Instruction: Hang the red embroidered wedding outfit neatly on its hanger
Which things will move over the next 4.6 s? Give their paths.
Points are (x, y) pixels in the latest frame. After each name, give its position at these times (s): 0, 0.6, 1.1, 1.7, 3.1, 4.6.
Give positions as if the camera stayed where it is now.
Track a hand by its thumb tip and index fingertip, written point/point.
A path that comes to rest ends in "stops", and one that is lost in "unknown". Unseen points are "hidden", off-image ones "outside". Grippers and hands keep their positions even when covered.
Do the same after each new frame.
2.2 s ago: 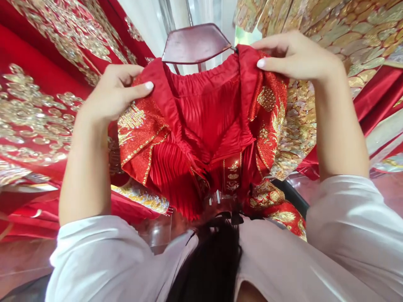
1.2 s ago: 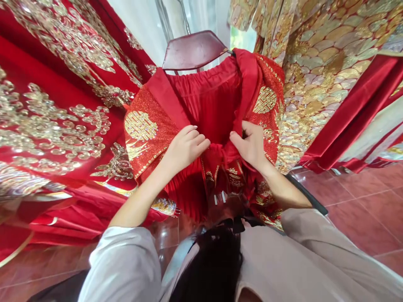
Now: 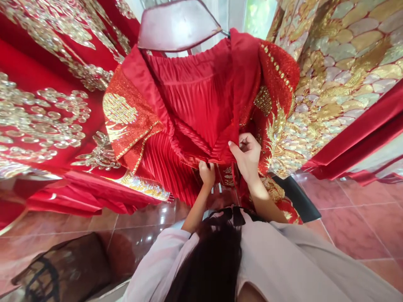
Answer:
red pleated embroidered skirt: (200, 130) (202, 119) (203, 117) (200, 118) (203, 124) (195, 127)
right hand: (230, 143)/(237, 145) (219, 183)/(225, 191) (218, 182)/(219, 186) (210, 162)/(208, 168) (196, 153)/(196, 164) (211, 168)/(212, 169)

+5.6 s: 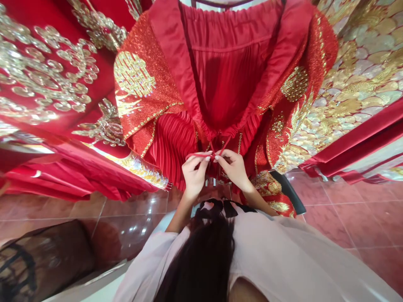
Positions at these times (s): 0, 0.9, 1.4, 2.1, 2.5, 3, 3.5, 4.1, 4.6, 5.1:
red pleated embroidered skirt: (217, 109) (218, 107) (219, 106) (219, 109) (218, 111) (218, 111) (219, 113) (221, 119) (223, 115) (222, 115)
left hand: (209, 156)/(212, 158) (183, 149)/(180, 156) (169, 152)/(162, 148) (152, 104)/(154, 115) (219, 117)/(212, 115) (209, 112)/(212, 114) (183, 16)/(140, 15) (195, 27)/(187, 35) (236, 62)/(219, 78) (230, 78)/(222, 76)
right hand: (216, 157)/(214, 159) (210, 160)/(210, 163) (217, 157)/(216, 160) (268, 113)/(266, 118) (230, 105)/(231, 107) (235, 96)/(239, 94) (290, 32)/(311, 20) (233, 57)/(231, 72) (218, 76)/(225, 83) (224, 74)/(232, 80)

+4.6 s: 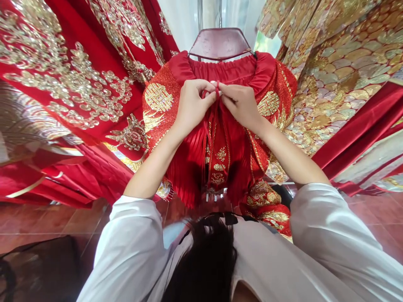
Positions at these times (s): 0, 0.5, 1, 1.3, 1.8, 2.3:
left hand: (225, 90)/(214, 99) (222, 100)/(217, 98) (215, 93)/(208, 96) (218, 87)/(208, 91) (205, 89)/(202, 91) (191, 77)/(185, 49)
right hand: (214, 99)/(219, 103) (218, 98)/(224, 101) (229, 92)/(236, 97) (226, 86)/(235, 94) (233, 87)/(237, 80) (253, 87)/(262, 52)

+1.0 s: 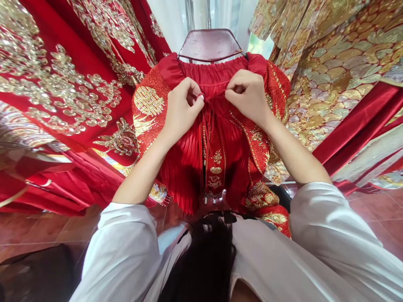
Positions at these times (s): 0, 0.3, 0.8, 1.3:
left hand: (208, 96)/(201, 99) (210, 89)/(200, 93) (197, 92)/(195, 94) (182, 80)/(175, 52)
right hand: (222, 94)/(229, 100) (219, 89)/(228, 96) (225, 89)/(230, 82) (246, 89)/(253, 54)

